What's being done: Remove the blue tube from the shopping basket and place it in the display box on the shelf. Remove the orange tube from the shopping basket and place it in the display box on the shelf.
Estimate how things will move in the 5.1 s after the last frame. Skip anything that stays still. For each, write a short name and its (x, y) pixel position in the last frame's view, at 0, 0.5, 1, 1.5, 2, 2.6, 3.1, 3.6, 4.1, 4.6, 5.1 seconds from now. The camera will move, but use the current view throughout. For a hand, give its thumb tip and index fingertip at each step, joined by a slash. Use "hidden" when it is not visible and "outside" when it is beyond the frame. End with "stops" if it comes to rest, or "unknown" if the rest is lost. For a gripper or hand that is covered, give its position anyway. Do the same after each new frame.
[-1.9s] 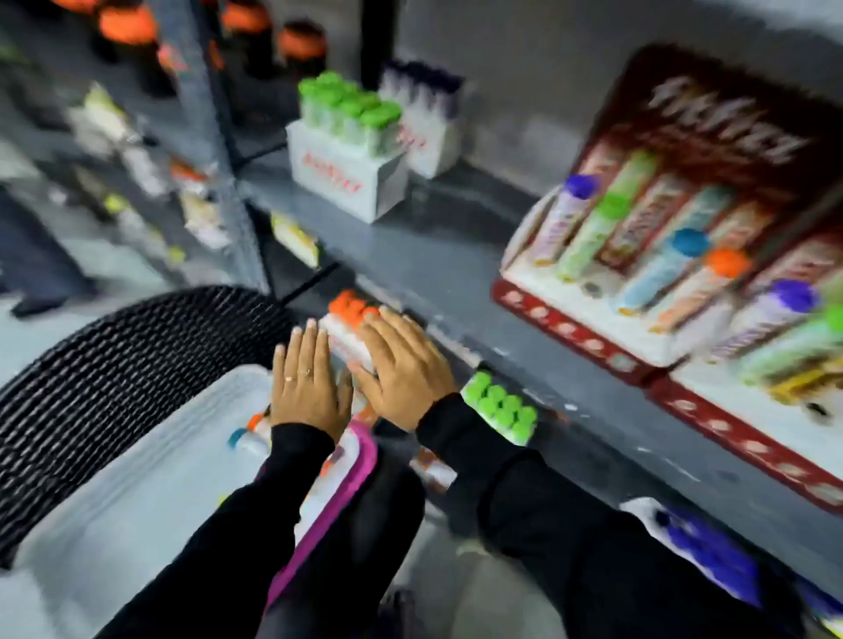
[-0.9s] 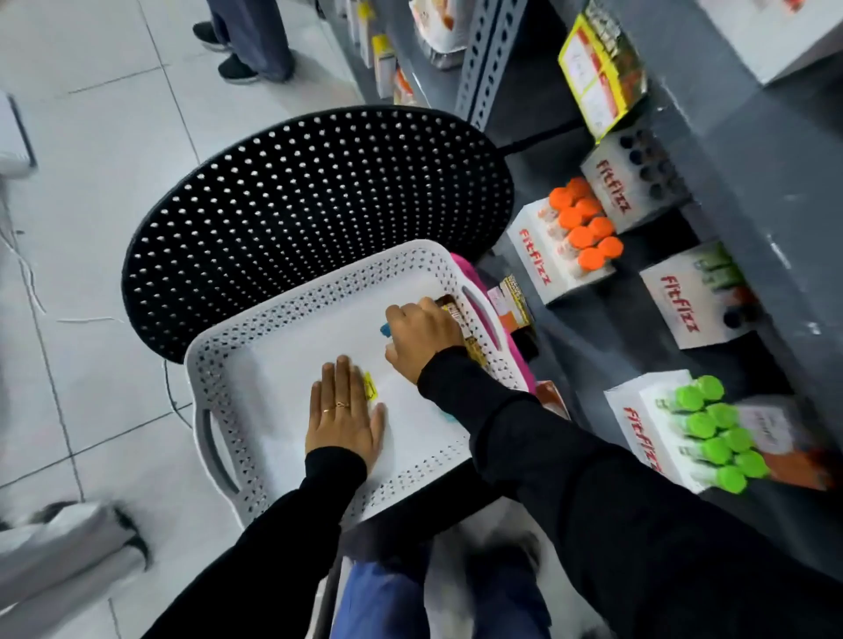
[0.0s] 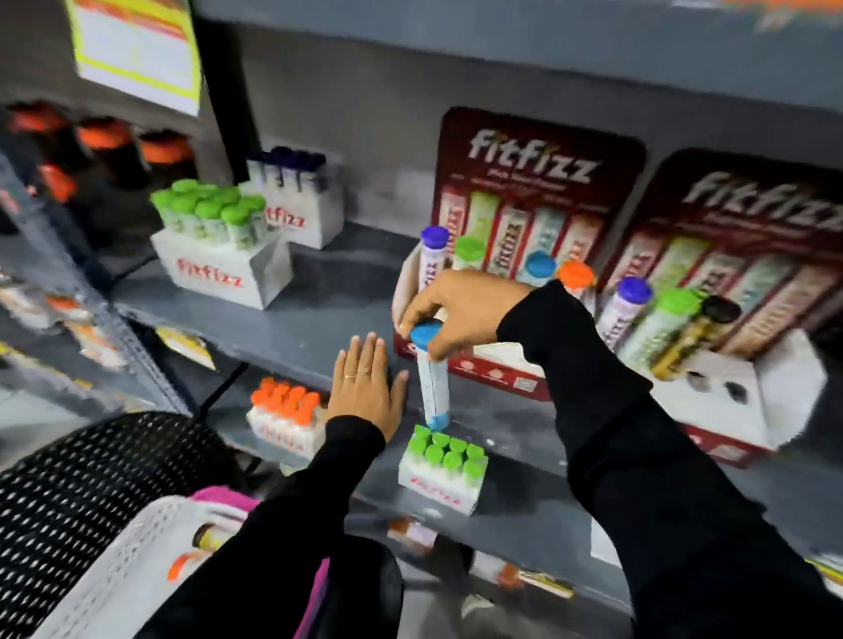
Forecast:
blue-capped fitfizz tube: (432, 377) (478, 376) (554, 381) (714, 359) (749, 350) hidden hidden hidden hidden hidden (741, 356)
orange-capped fitfizz tube: (187, 565) (187, 565) (187, 565) (187, 565) (187, 565) (187, 565) (187, 565) (205, 540) (221, 516) (236, 494) (430, 363)
left hand: (402, 376)/(376, 356) (408, 379)/(383, 349) (433, 375)/(409, 346) (410, 386)/(379, 365) (406, 386)/(378, 365) (409, 380)/(381, 356) (279, 530)/(252, 518) outside outside (228, 578)/(206, 574) (387, 370)/(365, 352)
right hand: (425, 352)/(404, 339) (487, 344)/(483, 323) (565, 341)/(562, 315) (749, 294)/(744, 291) (811, 309)/(798, 287) (729, 302)/(720, 270) (295, 481)/(286, 488) (185, 573)/(177, 556) (194, 564)/(183, 551) (257, 475)/(274, 461) (435, 323)/(430, 311)

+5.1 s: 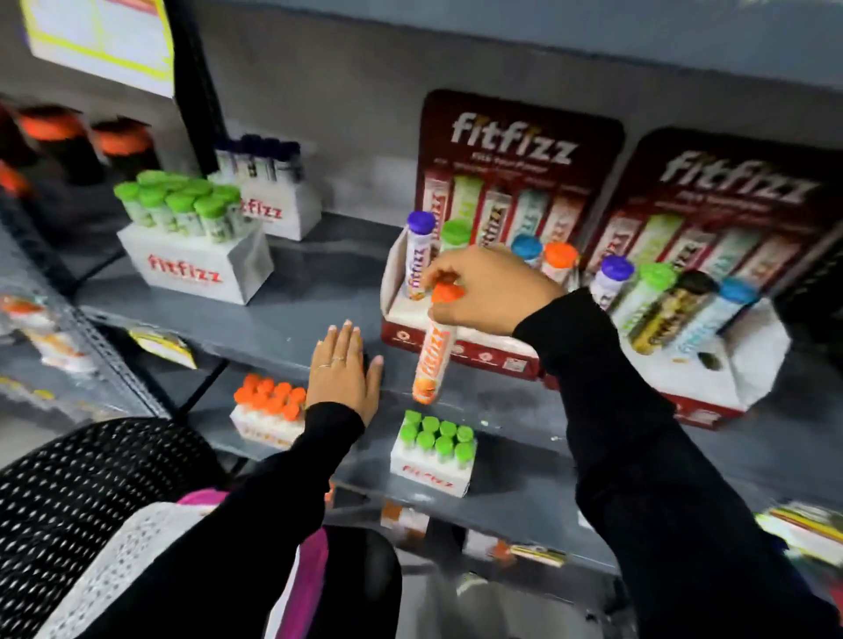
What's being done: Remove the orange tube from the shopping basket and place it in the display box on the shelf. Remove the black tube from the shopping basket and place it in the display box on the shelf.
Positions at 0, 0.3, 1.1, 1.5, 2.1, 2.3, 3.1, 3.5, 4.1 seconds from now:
orange-capped fitfizz tube: (436, 344) (488, 335) (718, 355) (762, 321) (749, 328) hidden hidden hidden hidden
black-capped gold fitfizz tube: hidden hidden hidden hidden hidden hidden (173, 544) (161, 584) (300, 440)
left hand: (378, 359)/(353, 343) (393, 366)/(365, 340) (388, 370)/(364, 352) (385, 368)/(366, 344) (384, 371)/(365, 347) (373, 391)/(349, 375) outside outside (271, 469)/(244, 456)
right hand: (429, 308)/(422, 297) (492, 308)/(474, 287) (727, 296)/(740, 284) (816, 289)/(807, 277) (796, 313)/(771, 288) (727, 305)/(723, 266) (198, 539)/(191, 532) (195, 562)/(175, 547) (297, 431)/(282, 414)

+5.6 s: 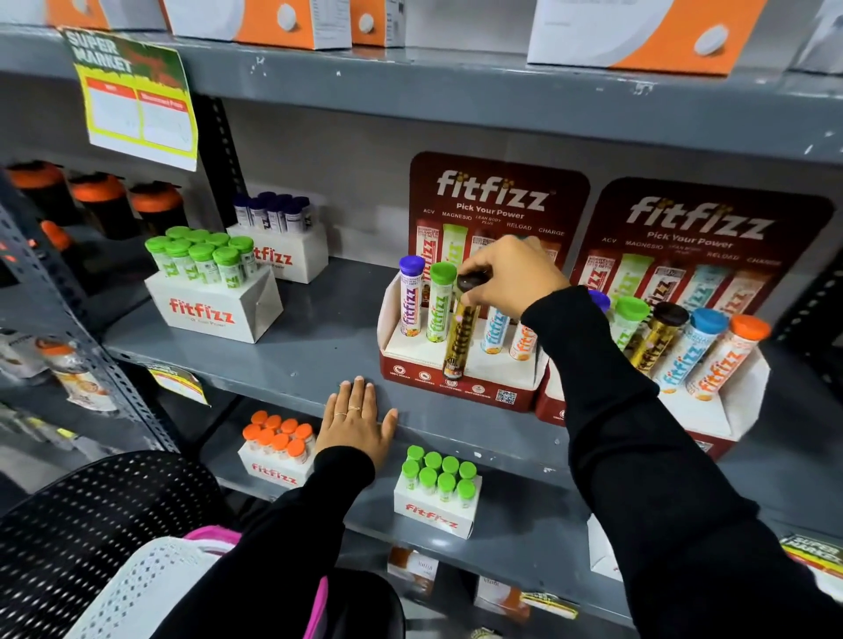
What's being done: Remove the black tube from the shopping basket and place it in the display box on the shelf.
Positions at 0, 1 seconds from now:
black-capped gold fitfizz tube: (462, 327) (468, 307)
right hand: (463, 295)/(457, 265) (472, 286)/(474, 272)

